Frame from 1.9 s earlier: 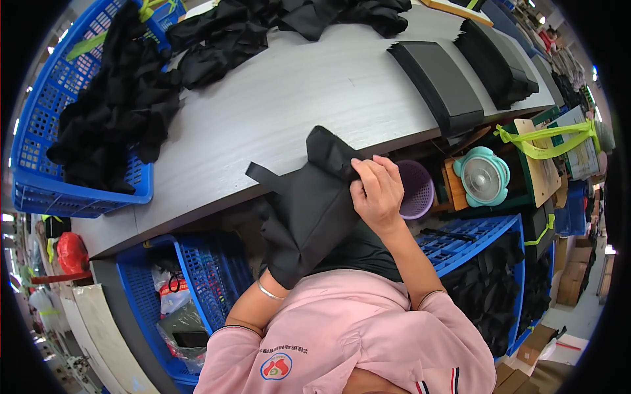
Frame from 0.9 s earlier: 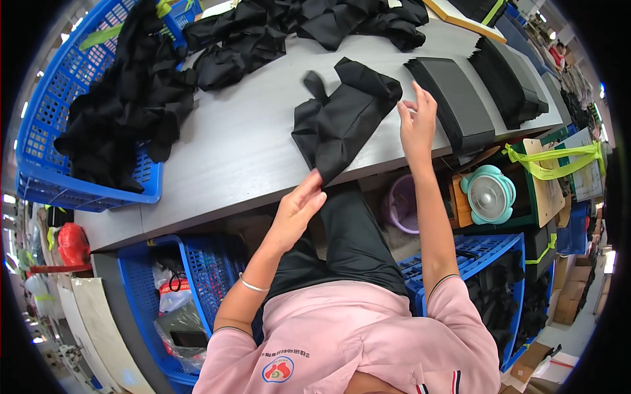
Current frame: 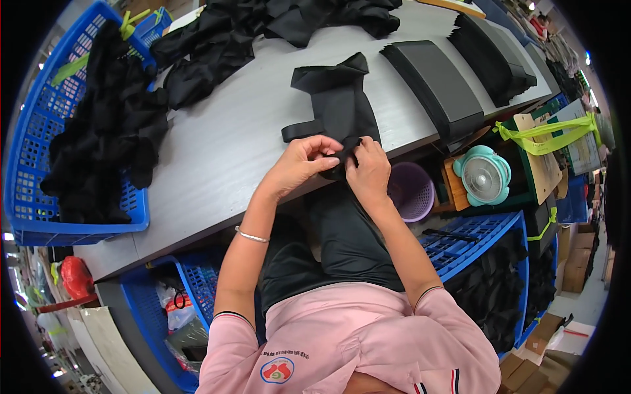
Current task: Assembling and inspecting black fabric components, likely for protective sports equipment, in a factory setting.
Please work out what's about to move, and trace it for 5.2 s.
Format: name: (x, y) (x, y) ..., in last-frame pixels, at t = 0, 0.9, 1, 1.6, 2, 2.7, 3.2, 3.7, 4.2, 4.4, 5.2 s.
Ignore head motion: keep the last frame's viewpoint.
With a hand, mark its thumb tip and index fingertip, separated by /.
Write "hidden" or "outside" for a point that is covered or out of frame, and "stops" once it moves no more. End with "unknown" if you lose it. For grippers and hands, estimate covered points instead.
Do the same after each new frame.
black fabric sleeve with loop: (337, 110) (328, 119) (325, 121) (322, 117) (322, 117) (322, 117) (322, 117) (317, 107) (362, 139) (370, 145) (381, 155)
dark gray stiff insert panel: (438, 83) (438, 83) (438, 83) (438, 83) (447, 81) (381, 213) (362, 208) (360, 202) hidden hidden hidden
left hand: (336, 163)/(337, 150) (326, 162)/(309, 142) (329, 167)/(316, 147) (314, 161)/(301, 134) (364, 206)/(364, 185) (377, 219)/(399, 193) (376, 217)/(386, 205) (310, 182)/(308, 161) (368, 221)/(390, 210) (356, 238)/(363, 205) (357, 225)/(374, 196)
right hand: (349, 155)/(353, 149) (376, 150)/(373, 140) (384, 145)/(380, 136) (432, 100)/(446, 89) (443, 101)/(447, 102) (401, 252)/(399, 251) (385, 249)/(393, 227) (382, 235)/(386, 213) (364, 197)/(367, 190) (376, 180)/(376, 158) (404, 181)/(384, 164)

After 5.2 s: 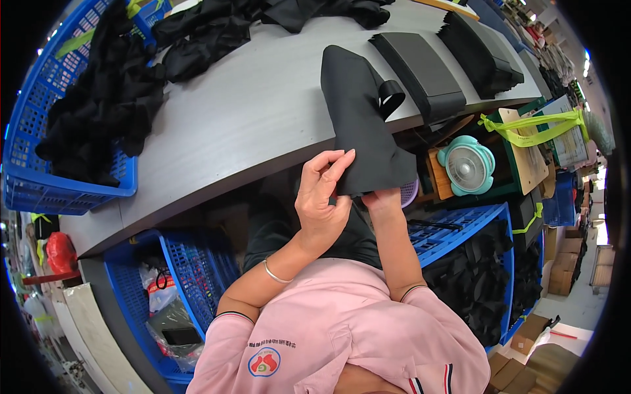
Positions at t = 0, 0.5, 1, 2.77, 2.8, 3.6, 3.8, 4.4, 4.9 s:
black fabric sleeve with loop: (362, 126) (357, 120) (333, 118) (311, 169) (313, 170) (324, 192) (323, 195) (326, 184) (329, 172)
dark gray stiff insert panel: hidden hidden hidden hidden hidden (327, 145) (331, 157) (326, 144) (305, 123)
left hand: (337, 188)/(352, 154) (332, 193)/(331, 155) (300, 186)/(301, 158) (303, 178)/(295, 163) (305, 180)/(297, 165) (303, 182)/(304, 173) (304, 183)/(308, 172) (310, 184)/(307, 169) (305, 179)/(314, 174)
right hand: (384, 151)/(365, 136) (367, 146)/(359, 134) (316, 173)/(317, 154) (348, 212)/(343, 202) (356, 195)/(354, 185) (347, 180)/(343, 177) (338, 189)/(331, 180) (345, 175)/(345, 167) (365, 219)/(363, 202)

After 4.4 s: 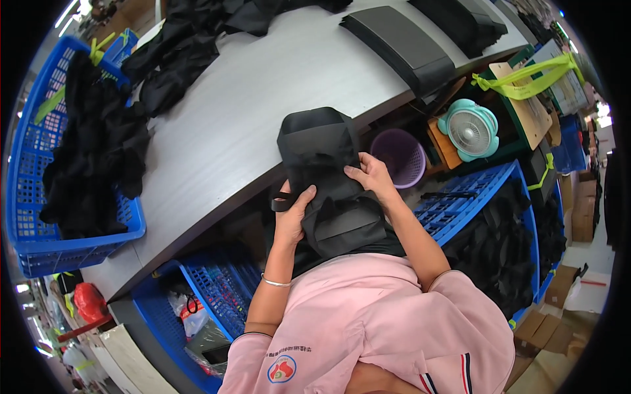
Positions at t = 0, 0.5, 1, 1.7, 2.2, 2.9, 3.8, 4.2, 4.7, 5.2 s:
black fabric sleeve with loop: (329, 182) (331, 172) (454, 178) hidden hidden hidden hidden hidden hidden hidden
dark gray stiff insert panel: (320, 143) (288, 128) hidden hidden hidden hidden hidden hidden hidden hidden
black fabric sleeve with loop: hidden hidden hidden hidden (174, 73) (254, 123) (349, 148) (365, 179) (366, 150) (325, 154)
left hand: (313, 187)/(307, 171) (307, 183)/(314, 175) (407, 219)/(403, 184) (312, 176)/(311, 163) (162, 107)/(157, 100) (279, 166)/(288, 135) (365, 214)/(377, 194) (335, 173)/(331, 166) (362, 210)/(367, 196) (280, 130)/(288, 126)
right hand: (346, 170)/(346, 160) (375, 211)/(369, 193) (462, 221)/(465, 213) (505, 280)/(513, 288) (399, 182)/(399, 164) (291, 167)/(283, 157) (328, 147)/(323, 135) (331, 180)/(326, 171) (334, 128)/(339, 123) (305, 161)/(293, 153)

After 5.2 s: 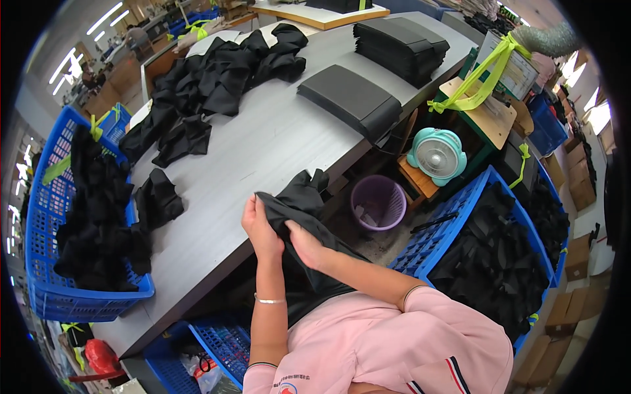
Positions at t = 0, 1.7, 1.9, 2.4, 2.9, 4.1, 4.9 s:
black fabric sleeve with loop: (301, 212) (329, 255) (311, 235) (262, 256) (276, 253) (262, 256) (249, 151)
left hand: (255, 197)/(262, 193) (270, 269)/(288, 272) (266, 242)/(280, 219) (279, 223)/(258, 196) (295, 266)/(287, 243) (269, 260)/(265, 243) (223, 209)/(211, 200)
right hand: (281, 220)/(272, 216) (283, 266)/(283, 268) (290, 256)/(286, 259) (312, 241)/(313, 226) (310, 210)/(308, 204) (302, 242)/(299, 234) (286, 175)/(283, 167)

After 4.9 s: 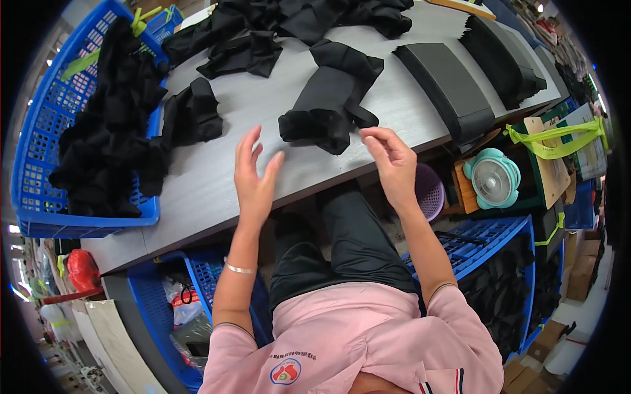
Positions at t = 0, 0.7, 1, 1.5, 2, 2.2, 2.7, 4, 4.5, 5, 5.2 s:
black fabric sleeve with loop: (330, 96) (333, 108) (329, 108) (336, 114) (323, 99) (320, 99) (320, 99) (322, 86) (366, 116) (387, 136) (394, 139)
dark gray stiff insert panel: (450, 83) (450, 83) (450, 83) (450, 83) (450, 83) (446, 75) (396, 163) (359, 176) hidden hidden hidden
left hand: (273, 153)/(262, 136) (283, 137)/(278, 134) (333, 159)/(318, 149) (299, 146)/(294, 120) (311, 109)/(302, 103) (321, 123)/(301, 102) (373, 196)/(393, 193) (301, 137)/(312, 106) (371, 204)/(409, 181) (377, 215)/(369, 177) (369, 210)/(377, 182)
right hand: (365, 141)/(364, 131) (377, 138)/(380, 133) (377, 124)/(380, 121) (380, 136)/(379, 118) (439, 103)/(452, 89) (448, 92)/(452, 90) (393, 215)/(398, 210) (377, 200)/(380, 171) (373, 183)/(377, 178) (411, 155)/(396, 141) (416, 160)/(398, 145)

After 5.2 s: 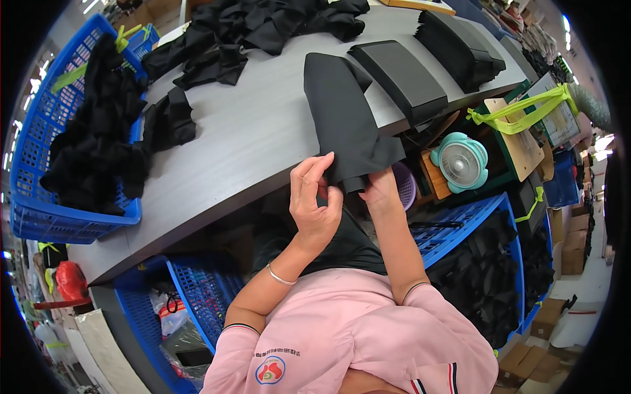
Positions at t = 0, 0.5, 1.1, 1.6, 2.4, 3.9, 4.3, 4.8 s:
black fabric sleeve with loop: (347, 123) (341, 126) (327, 120) (326, 117) (302, 141) (326, 221) (329, 205) (321, 199)
dark gray stiff insert panel: hidden hidden hidden hidden hidden (341, 183) (334, 158) (331, 161)
left hand: (328, 186)/(328, 155) (332, 193)/(332, 159) (289, 188)/(287, 168) (312, 192)/(319, 192) (295, 209)/(289, 194) (300, 198)/(312, 195) (318, 215)/(317, 202) (310, 216)/(308, 202)
right hand: (368, 138)/(352, 129) (360, 143)/(343, 138) (332, 151)/(331, 138) (312, 182)/(304, 158) (295, 197)/(292, 183) (349, 209)/(343, 201) (369, 185)/(361, 175) (339, 223)/(341, 208)

